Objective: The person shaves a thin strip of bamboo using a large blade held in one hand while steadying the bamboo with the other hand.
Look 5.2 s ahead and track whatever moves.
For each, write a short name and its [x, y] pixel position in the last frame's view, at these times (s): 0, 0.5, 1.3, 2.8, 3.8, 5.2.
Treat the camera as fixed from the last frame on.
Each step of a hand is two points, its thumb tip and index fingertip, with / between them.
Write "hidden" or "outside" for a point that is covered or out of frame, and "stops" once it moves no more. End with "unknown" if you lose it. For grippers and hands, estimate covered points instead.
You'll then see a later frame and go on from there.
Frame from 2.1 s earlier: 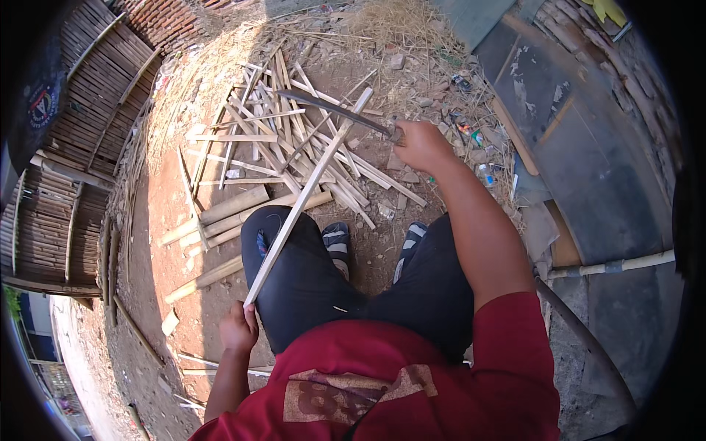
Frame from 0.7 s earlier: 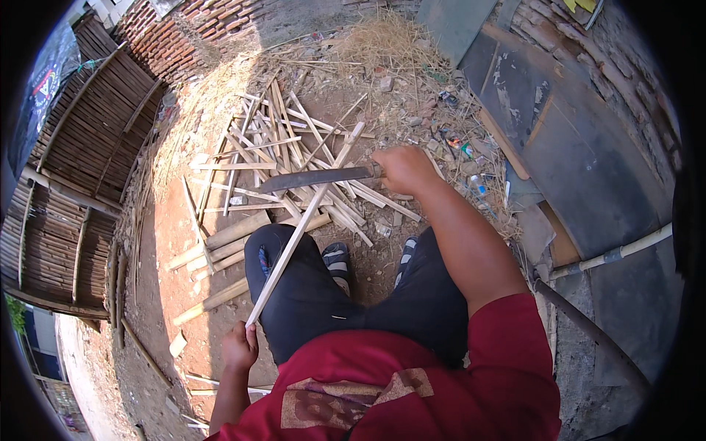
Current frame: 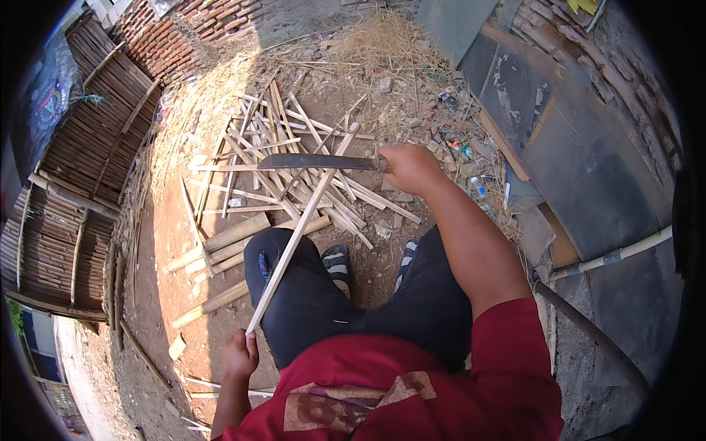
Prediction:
machete with wooden handle: [329, 162] [377, 99] [353, 123] [328, 146] [313, 150] [321, 143]
long thin bamboo strip: [301, 225] [301, 223] [297, 229] [299, 225] [334, 148] [320, 170]
left hand: [251, 335]/[246, 342] [253, 335]/[250, 340] [256, 335]/[252, 338] [257, 335]/[252, 342] [291, 251]/[278, 266] [273, 292]/[268, 306]
right hand: [390, 175]/[383, 156] [412, 145]/[415, 132] [401, 159]/[399, 141] [386, 173]/[381, 151] [373, 171]/[370, 154] [382, 171]/[377, 148]

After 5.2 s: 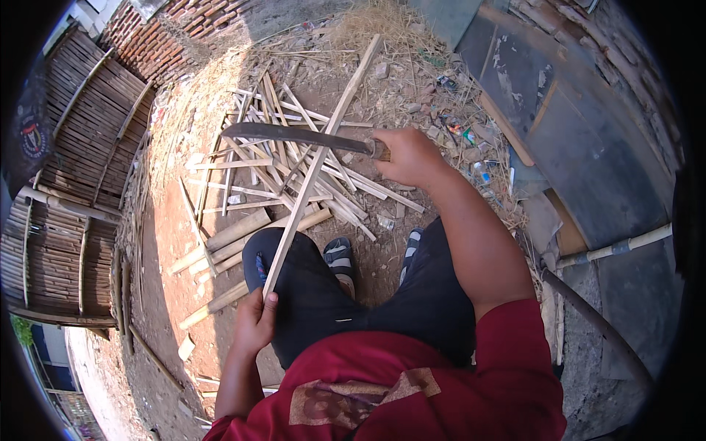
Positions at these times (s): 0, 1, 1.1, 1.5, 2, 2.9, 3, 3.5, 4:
machete with wooden handle: [313, 137] [315, 189] [349, 104] [328, 140] [379, 74] [355, 91] [366, 83] [333, 110] [303, 179]
long thin bamboo strip: [316, 165] [310, 197] [300, 203] [312, 198] [309, 201] [306, 170] [318, 167] [311, 170] [304, 199]
left hand: [273, 294]/[269, 308] [256, 323]/[260, 340] [251, 328]/[254, 345] [260, 322]/[260, 336] [259, 319]/[257, 330] [251, 296]/[245, 306] [260, 293]/[254, 303] [284, 305]/[278, 313] [272, 304]/[279, 322]
right hand: [380, 164]/[373, 139] [380, 164]/[376, 146] [405, 137]/[406, 124] [395, 153]/[394, 137] [413, 129]/[417, 111] [401, 132]/[404, 116] [410, 130]/[412, 111] [400, 148]/[395, 133] [376, 178]/[366, 156]

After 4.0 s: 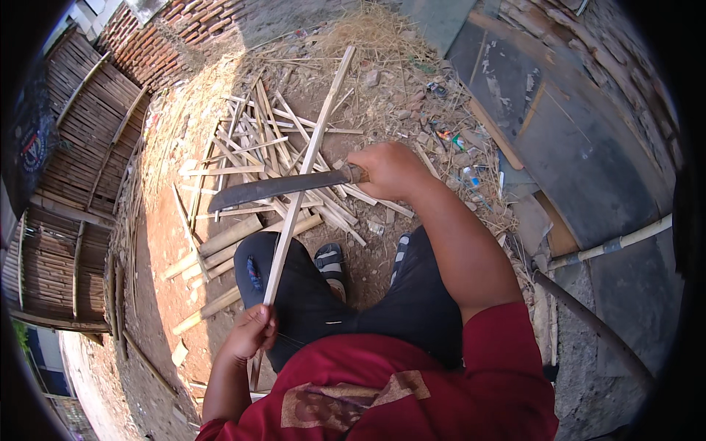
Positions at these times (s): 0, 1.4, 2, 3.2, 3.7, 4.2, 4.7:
machete with wooden handle: [293, 184] [336, 78] [322, 95] [292, 215] [301, 168] [321, 159] [335, 153]
long thin bamboo strip: [295, 204] [269, 113] [290, 167] [289, 234] [286, 232] [290, 238] [276, 228]
left hand: [263, 307]/[271, 325] [298, 131]/[308, 122] [194, 168]/[192, 120] [255, 306]/[252, 321] [259, 304]/[254, 318] [259, 305]/[252, 318] [247, 309]/[254, 324]
right hand: [364, 183]/[354, 162] [350, 177]/[365, 169] [366, 192]/[375, 174] [360, 207]/[352, 198] [362, 181]/[354, 168] [373, 179]/[364, 163] [384, 177]/[377, 158]

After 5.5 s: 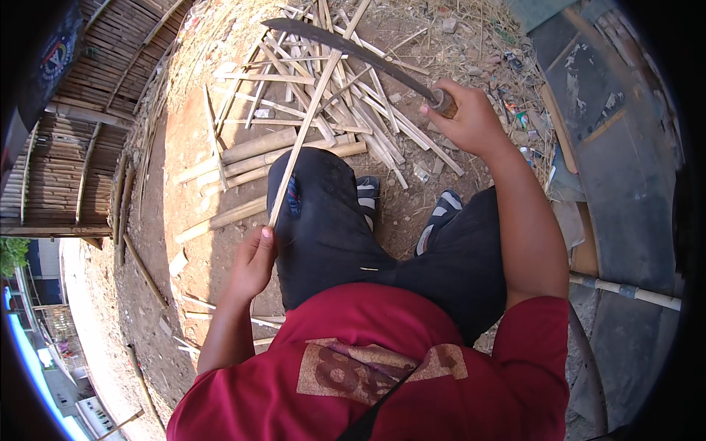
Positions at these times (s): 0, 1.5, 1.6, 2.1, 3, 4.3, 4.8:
machete with wooden handle: [366, 55] [386, 110] [435, 76] [370, 125] [340, 160] [392, 70] [399, 65]
long thin bamboo strip: [307, 123] [338, 163] [340, 168] [335, 176] [324, 172] [335, 164] [336, 167]
left hand: [267, 227]/[275, 250] [281, 256]/[277, 270] [286, 259]/[278, 271] [284, 263]/[276, 274] [279, 261]/[278, 272] [280, 256]/[270, 262] [280, 256]/[269, 261]
right hand: [424, 115]/[432, 89] [449, 142]/[439, 123] [465, 119]/[468, 99] [436, 149]/[430, 128] [423, 143]/[415, 132] [444, 122]/[441, 108] [439, 122]/[438, 105]

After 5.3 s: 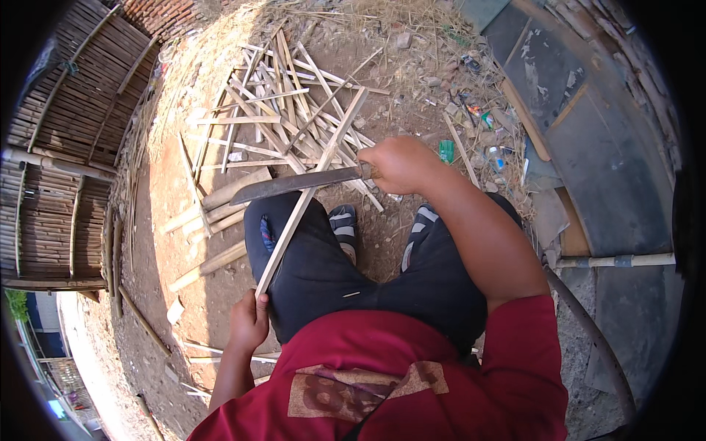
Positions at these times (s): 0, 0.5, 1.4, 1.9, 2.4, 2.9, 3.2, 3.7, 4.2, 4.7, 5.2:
machete with wooden handle: [309, 180] [342, 103] [318, 150] [375, 76] [305, 144] [301, 159] [320, 114] [315, 155] [351, 108] [348, 111] [341, 109]
long thin bamboo strip: [304, 200] [303, 195] [299, 196] [307, 193] [307, 177] [330, 125] [341, 127] [333, 133] [252, 133] [238, 138] [264, 131]
left hand: [264, 294]/[260, 305] [265, 290]/[264, 302] [258, 290]/[263, 306] [259, 287]/[262, 303] [272, 278]/[264, 288] [306, 219]/[293, 230] [335, 228]/[315, 223] [323, 239]/[308, 228] [250, 196]/[283, 160] [242, 198]/[283, 137] [272, 211]/[303, 154]
right hand: [383, 169]/[374, 153] [396, 144]/[389, 126] [398, 144]/[388, 127] [416, 125]/[415, 108] [385, 159]/[378, 142] [383, 152]/[383, 136] [404, 141]/[397, 119] [402, 136]/[395, 116] [431, 117]/[431, 98] [429, 115]/[427, 98] [425, 121]/[422, 96]

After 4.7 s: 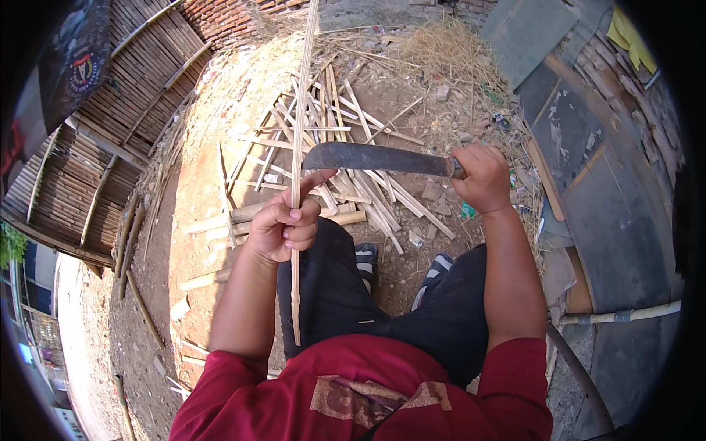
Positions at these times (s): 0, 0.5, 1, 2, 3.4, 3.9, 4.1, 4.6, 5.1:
machete with wooden handle: [388, 159] [383, 157] [400, 120] [348, 188] [379, 157] [351, 195] [423, 115] [434, 112] [381, 143]
long thin bamboo strip: [297, 165] [318, 164] [361, 173] [376, 185] [354, 178] [367, 182] [368, 173] [375, 172] [378, 170]
left hand: [293, 216]/[333, 172] [315, 233]/[346, 190] [337, 269]/[360, 238] [358, 275]/[340, 264] [335, 281]/[314, 279] [334, 281]/[314, 277] [327, 271]/[305, 270] [311, 253]/[299, 255] [320, 251]/[308, 263]
right hand: [456, 171]/[457, 156] [452, 176]/[453, 154] [446, 172]/[456, 155] [413, 213]/[411, 195] [436, 192]/[440, 180] [420, 204]/[419, 183] [453, 174]/[457, 163] [460, 169]/[466, 158] [433, 188]/[434, 166]

